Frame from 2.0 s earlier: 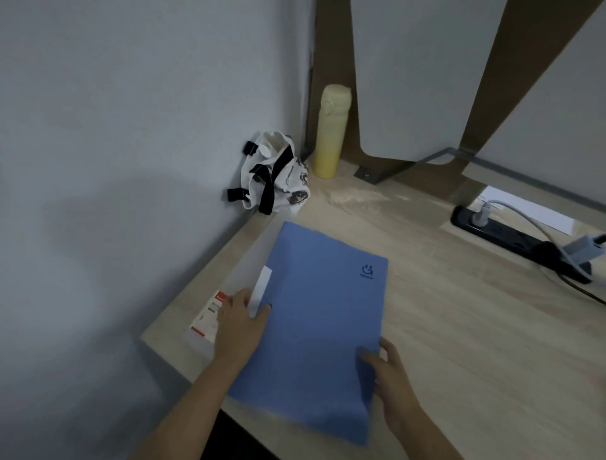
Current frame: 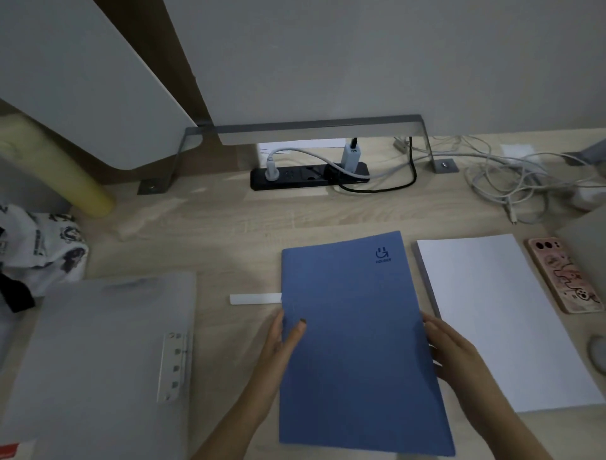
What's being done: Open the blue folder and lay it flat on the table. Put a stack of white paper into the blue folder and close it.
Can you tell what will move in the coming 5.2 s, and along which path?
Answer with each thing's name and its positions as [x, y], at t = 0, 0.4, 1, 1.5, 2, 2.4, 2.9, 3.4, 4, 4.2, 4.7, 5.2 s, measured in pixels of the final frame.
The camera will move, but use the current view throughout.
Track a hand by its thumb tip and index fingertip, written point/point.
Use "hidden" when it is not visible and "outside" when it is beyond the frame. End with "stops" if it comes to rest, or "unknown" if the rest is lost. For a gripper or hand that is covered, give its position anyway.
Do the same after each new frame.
blue folder: [358, 341] [338, 342] [272, 355] [283, 344] [297, 345] [307, 339] stops
left hand: [308, 316]/[299, 301] [299, 322]/[304, 304] [171, 331]/[183, 317] [263, 357]/[269, 337] [303, 343]/[293, 314] [314, 338]/[304, 308] [316, 332]/[304, 313] [448, 320]/[433, 308] [456, 321]/[463, 323] [459, 316]/[472, 323] [469, 317]/[478, 319] [467, 314]/[451, 300]

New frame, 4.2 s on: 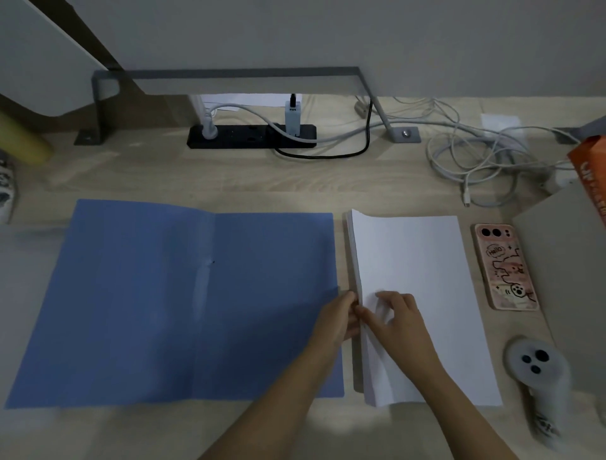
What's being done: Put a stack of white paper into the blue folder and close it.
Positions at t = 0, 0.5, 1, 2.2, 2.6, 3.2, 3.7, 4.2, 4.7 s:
blue folder: [202, 304] [202, 304] [202, 304] [202, 304] [202, 304] [171, 302] [178, 300] [233, 310] [273, 308]
stack of white paper: [419, 304] [422, 306] [426, 304] [289, 298] [287, 296] [292, 296] [292, 295] [298, 303] hidden
left hand: [356, 298]/[368, 306] [362, 299]/[373, 303] [361, 296]/[356, 280] [218, 297]/[222, 284] [173, 345]/[180, 340] [147, 392]/[160, 408] [186, 381]/[190, 375] [206, 387]/[191, 341] [236, 397]/[209, 337]
right hand: [359, 307]/[375, 288] [369, 305]/[375, 289] [375, 303]/[376, 294] [322, 328]/[322, 318] [299, 328]/[304, 320] [302, 333]/[313, 317] [304, 337]/[306, 326] [312, 319]/[298, 328] [314, 313]/[292, 323]

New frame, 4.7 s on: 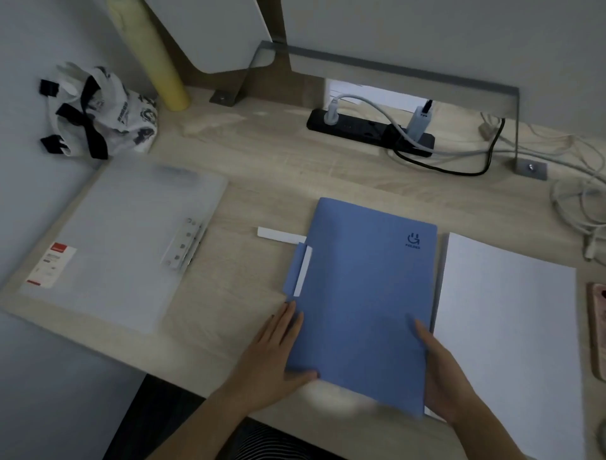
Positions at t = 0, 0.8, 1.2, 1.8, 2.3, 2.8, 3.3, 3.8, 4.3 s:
blue folder: [365, 299] [340, 299] [339, 305] [340, 306] [336, 309] [338, 307] [338, 308] [326, 301] [294, 284]
left hand: [319, 367]/[300, 305] [277, 307]/[280, 314] [263, 289]/[280, 298] [282, 278]/[280, 287] [284, 264]/[258, 246] [286, 260]/[265, 252] [285, 258]/[287, 264] [265, 250]/[271, 257] [246, 253]/[239, 242]
right hand: [411, 316]/[381, 318] [394, 328]/[398, 317] [377, 332]/[376, 313] [376, 334]/[376, 315] [365, 333]/[370, 313] [370, 339]/[371, 313] [368, 340]/[372, 315] [356, 322]/[363, 299] [325, 309]/[326, 290]

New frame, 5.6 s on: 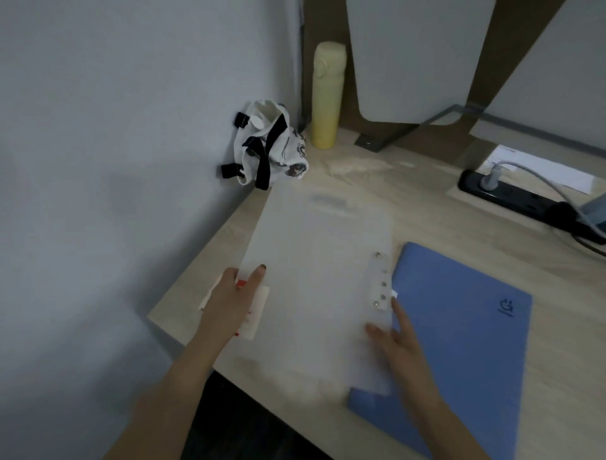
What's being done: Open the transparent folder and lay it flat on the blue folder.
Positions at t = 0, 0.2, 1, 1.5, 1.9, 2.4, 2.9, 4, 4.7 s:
blue folder: [454, 346] [454, 346] [431, 338] [410, 339] [393, 326] stops
transparent folder with metal clips: [314, 285] [377, 286] [530, 380] [521, 390] [529, 403] [556, 411] [511, 366] [430, 349] [429, 348]
left hand: [261, 264]/[247, 279] [316, 275]/[306, 288] [461, 357]/[429, 314] [426, 345]/[388, 306] [403, 325]/[381, 293] [495, 373]/[468, 341] [513, 308]/[506, 313] [309, 302]/[313, 300] [304, 282]/[313, 281]
right hand: [368, 325]/[383, 293] [436, 345]/[452, 310] outside outside outside outside [542, 359]/[526, 326] [442, 398]/[465, 354] [439, 378]/[476, 349]

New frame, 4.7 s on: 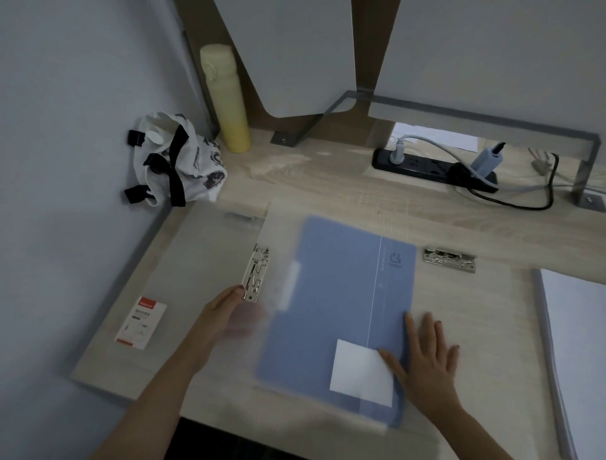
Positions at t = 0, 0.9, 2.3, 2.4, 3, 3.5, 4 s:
left hand: [241, 292]/[251, 288] [241, 303]/[256, 307] [413, 286]/[405, 271] [413, 284]/[407, 264] [414, 278]/[411, 255] stops
right hand: [383, 348]/[412, 311] [382, 349]/[411, 311] [440, 311]/[451, 296] [448, 300]/[457, 288] [430, 259]/[433, 243] [431, 258]/[434, 243] [526, 272]/[529, 260]

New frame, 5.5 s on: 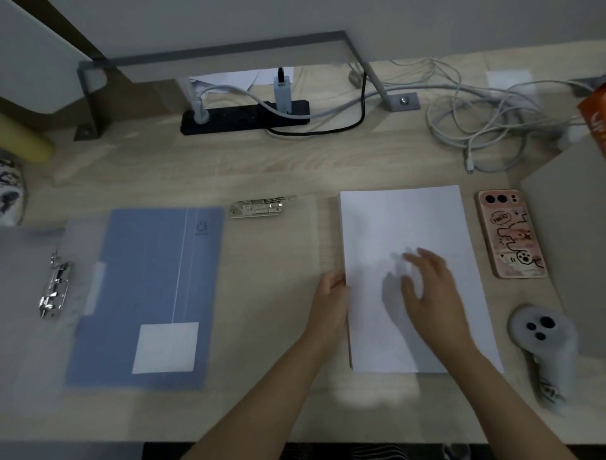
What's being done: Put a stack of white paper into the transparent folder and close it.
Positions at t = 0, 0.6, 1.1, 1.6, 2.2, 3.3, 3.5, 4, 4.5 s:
stack of white paper: [415, 275] [420, 278] [423, 276] [424, 276] [429, 277] [280, 297] [280, 305] [282, 301] [285, 300]
left hand: [348, 292]/[354, 274] [348, 275]/[367, 280] [358, 274]/[375, 273] [358, 276]/[375, 274] [357, 264]/[355, 255] [196, 290]/[190, 275] [197, 301]/[202, 292] [195, 296]/[188, 311] [199, 288]/[193, 300]
right hand: [403, 275]/[405, 252] [350, 283]/[369, 265] [366, 278]/[369, 272] [367, 277]/[368, 273] [375, 278]/[375, 285] [305, 288]/[297, 284] [298, 297]/[293, 293] [301, 296]/[296, 290] [300, 292]/[298, 285]

